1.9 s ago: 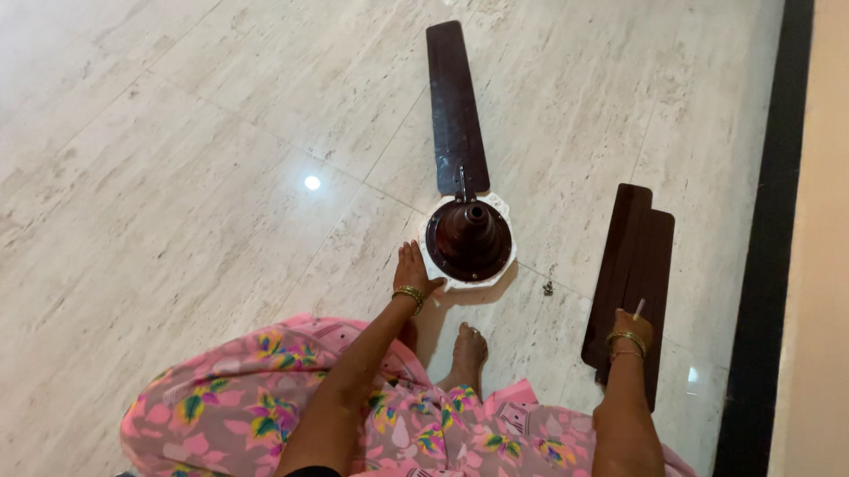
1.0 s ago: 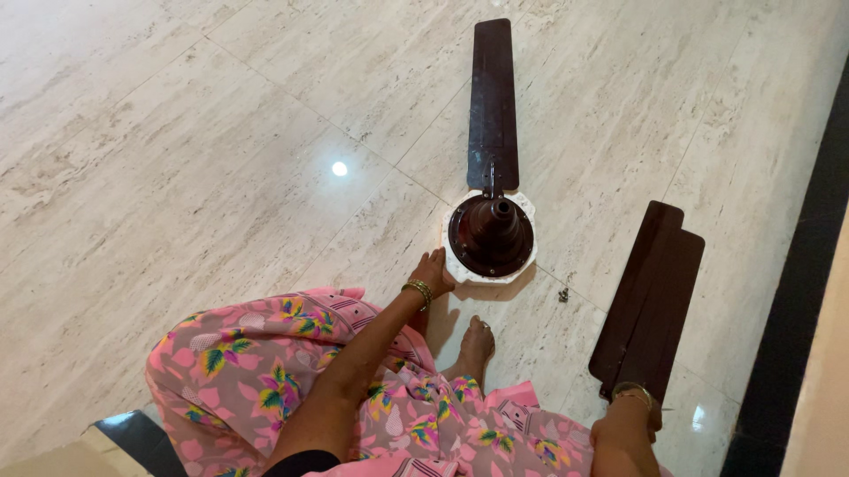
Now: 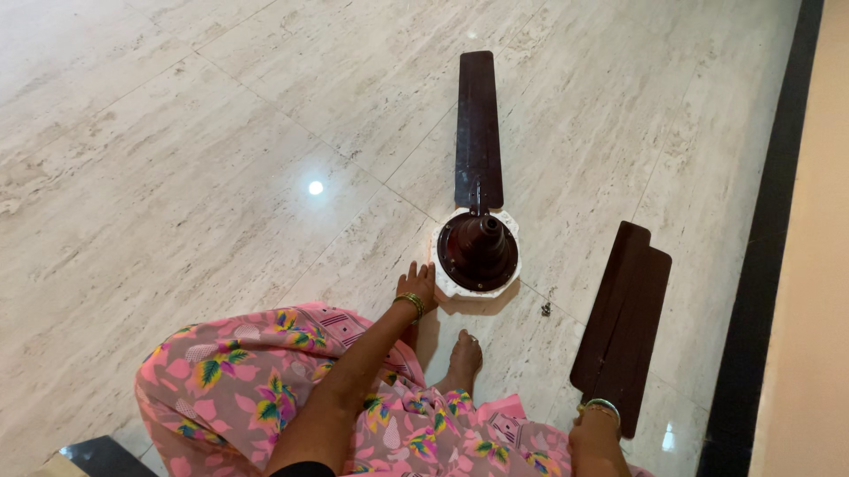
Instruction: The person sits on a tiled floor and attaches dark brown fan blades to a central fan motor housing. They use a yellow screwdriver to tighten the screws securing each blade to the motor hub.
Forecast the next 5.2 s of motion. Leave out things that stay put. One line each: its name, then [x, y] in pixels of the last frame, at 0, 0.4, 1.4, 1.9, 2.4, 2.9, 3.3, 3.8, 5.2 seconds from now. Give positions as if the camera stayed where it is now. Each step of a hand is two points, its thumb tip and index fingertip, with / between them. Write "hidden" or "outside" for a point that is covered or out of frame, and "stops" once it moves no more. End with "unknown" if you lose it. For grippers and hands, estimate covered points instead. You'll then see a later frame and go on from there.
dark brown fan blade: [635, 339] [640, 341] [586, 212] [444, 214] [335, 236] [257, 259] [234, 256] [233, 257] [237, 218]
fan motor housing with attached blade: [478, 250] [478, 250] [478, 250] [478, 250] [478, 250] [478, 250] [478, 237] [464, 244] [460, 255]
white foam base: [476, 258] [476, 258] [476, 258] [476, 258] [476, 258] [476, 258] [479, 260] [464, 262] [461, 267]
yellow screwdriver: [578, 421] [583, 403] [597, 346] [537, 329] [499, 306] hidden hidden hidden hidden
left hand: [435, 302]/[431, 261] [433, 301]/[437, 264] [455, 318]/[453, 270] [453, 281]/[438, 257] [389, 258]/[388, 247] [348, 249]/[348, 245] [349, 254]/[343, 245] [351, 256]/[344, 249] [316, 237]/[309, 251]
right hand: [618, 399]/[602, 408] [628, 400]/[607, 405] [634, 321]/[622, 325] [553, 297]/[549, 312] [502, 268]/[489, 274] [535, 291]/[545, 260] [518, 295]/[527, 259] [502, 312]/[511, 279] [514, 258]/[518, 256]

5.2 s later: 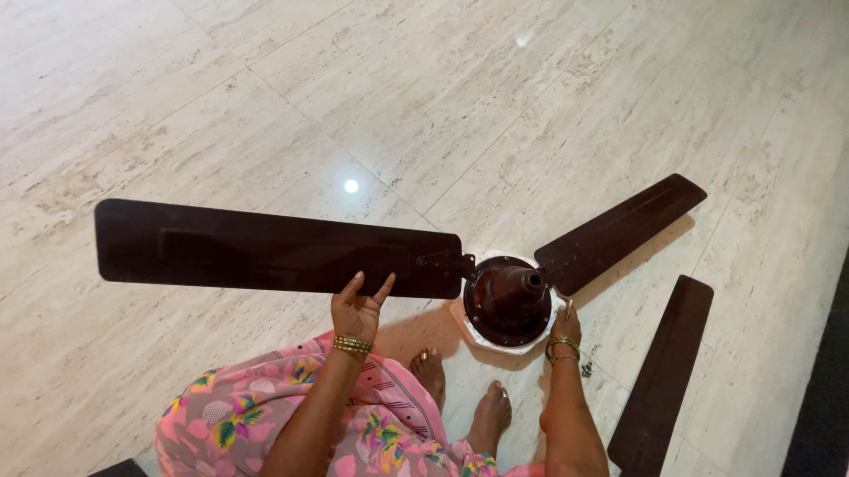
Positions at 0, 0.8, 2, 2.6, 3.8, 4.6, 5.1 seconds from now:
dark brown fan blade: [281, 252] [277, 251] [313, 237] [329, 237] [317, 290] [322, 281] [383, 266]
fan motor housing with attached blade: [508, 299] [533, 311] stops
white foam base: [505, 307] [583, 334] stops
yellow screwdriver: hidden hidden [491, 313] [490, 328] [481, 352] [502, 382] [502, 382]
left hand: [359, 273]/[351, 288] [352, 269]/[349, 275] [360, 272]/[355, 280] [372, 272]/[364, 281] [354, 285]/[351, 288] [361, 280]/[360, 281] [443, 339]/[431, 345]
right hand: [561, 299]/[565, 296] [462, 310]/[452, 287] [452, 292]/[454, 289] [447, 304]/[452, 299] [480, 355]/[475, 346] [408, 326]/[407, 270] [448, 337]/[447, 271]

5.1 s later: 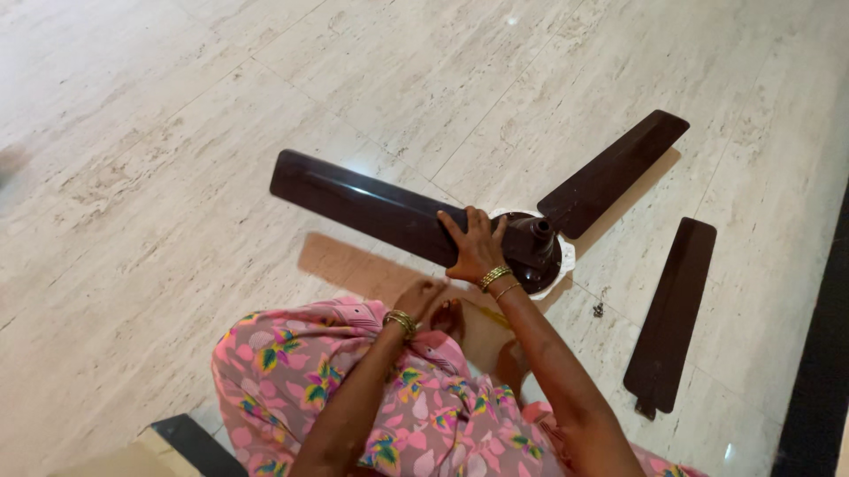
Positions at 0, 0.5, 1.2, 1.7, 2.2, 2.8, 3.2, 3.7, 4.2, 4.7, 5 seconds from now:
dark brown fan blade: [385, 212] [432, 209] [412, 242] [371, 234] [369, 229] [371, 219] [370, 215] stops
small metal screw: hidden hidden hidden hidden hidden hidden hidden hidden hidden [613, 328] [627, 307]
left hand: [446, 279]/[438, 290] [458, 384]/[446, 377] [442, 276]/[467, 213] [403, 262]/[434, 214] [400, 265]/[433, 215] [396, 259]/[436, 213] [397, 256]/[439, 212] stops
right hand: [449, 273]/[441, 211] [476, 273]/[484, 211] [466, 281]/[461, 234] [589, 268]/[592, 263] [567, 295]/[571, 289] [591, 315]/[592, 311] [605, 320]/[606, 317] [603, 323]/[604, 319] [617, 324]/[618, 323] [615, 327]/[617, 324] [627, 306]/[628, 302]

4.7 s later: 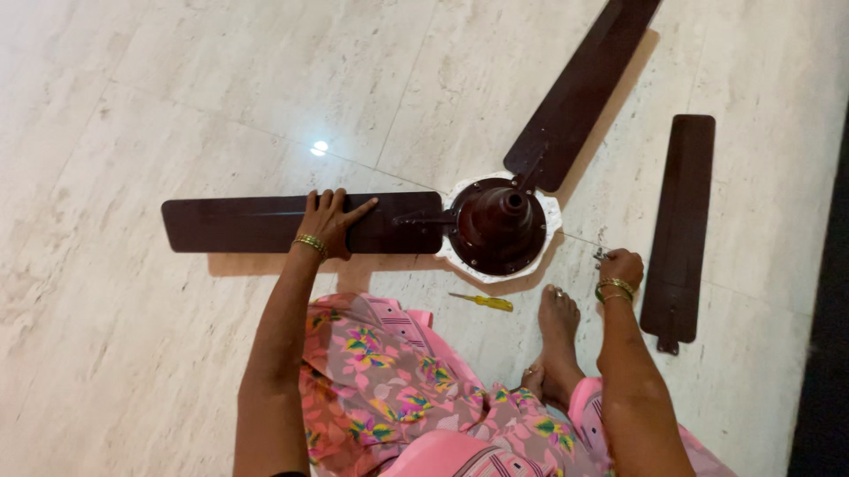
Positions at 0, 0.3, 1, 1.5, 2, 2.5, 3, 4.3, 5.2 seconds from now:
small metal screw: [605, 256] [614, 233] [455, 203] [451, 205] [452, 205] [451, 205] [449, 205] hidden hidden
right hand: [607, 254]/[609, 251] [614, 233]/[615, 228] [461, 204]/[456, 199] [457, 201]/[456, 205] [456, 202]/[455, 206] [456, 202]/[458, 208] [449, 204]/[465, 210] [453, 203]/[456, 203] [455, 205]/[457, 211]

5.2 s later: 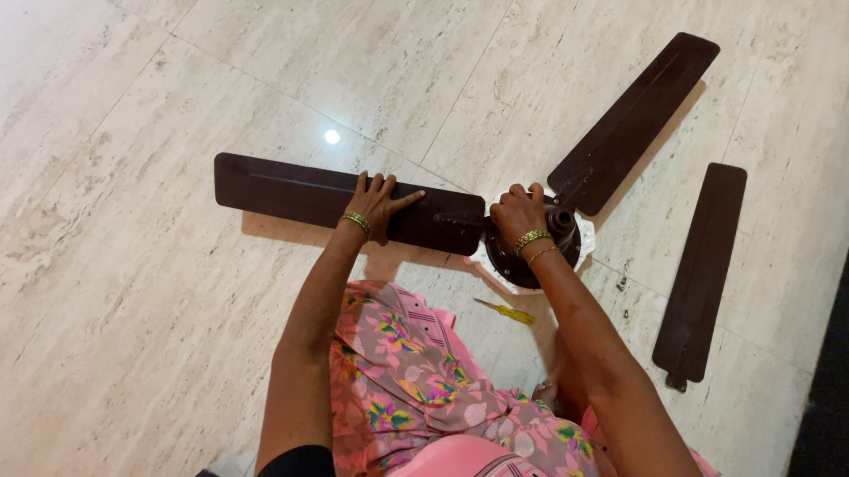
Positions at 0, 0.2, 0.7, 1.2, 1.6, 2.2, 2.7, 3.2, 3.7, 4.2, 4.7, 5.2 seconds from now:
small metal screw: hidden hidden hidden hidden hidden hidden hidden [631, 276] [649, 222] [494, 236] stops
right hand: [500, 215]/[500, 221] [492, 217]/[498, 217] [499, 218]/[500, 215] [497, 211]/[500, 211] [526, 206]/[535, 206] [622, 286]/[619, 286] [622, 292]/[627, 283] [619, 285]/[616, 287] [652, 229]/[657, 222] [498, 234]/[495, 229] [489, 237]/[485, 235] [492, 238]/[494, 241]

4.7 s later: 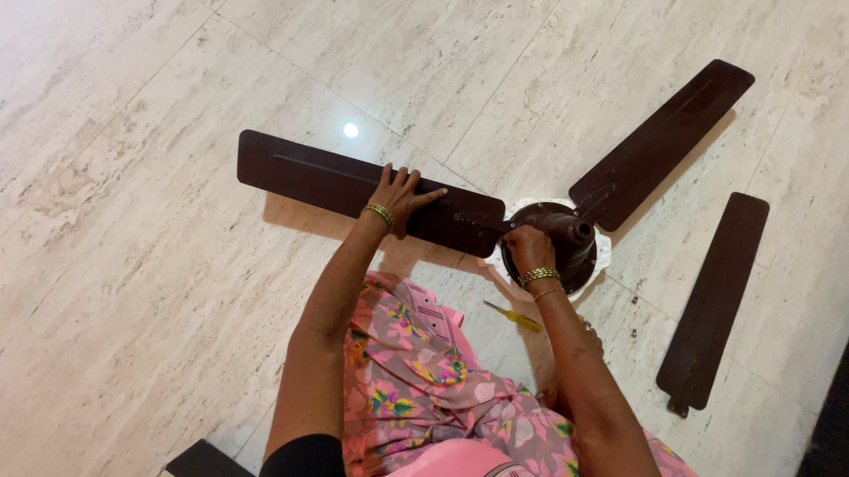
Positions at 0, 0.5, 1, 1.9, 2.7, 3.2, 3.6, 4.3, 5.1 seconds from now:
yellow screwdriver: [516, 317] [516, 317] [516, 317] [516, 317] [516, 317] [516, 317] [516, 317] [526, 287] [540, 246]
right hand: [509, 238]/[506, 236] [511, 239]/[513, 243] [502, 234]/[515, 249] [507, 241]/[512, 247] [508, 229]/[514, 240] [509, 230]/[514, 233] [513, 234]/[516, 234] [495, 289]/[503, 287] [551, 253]/[548, 241]

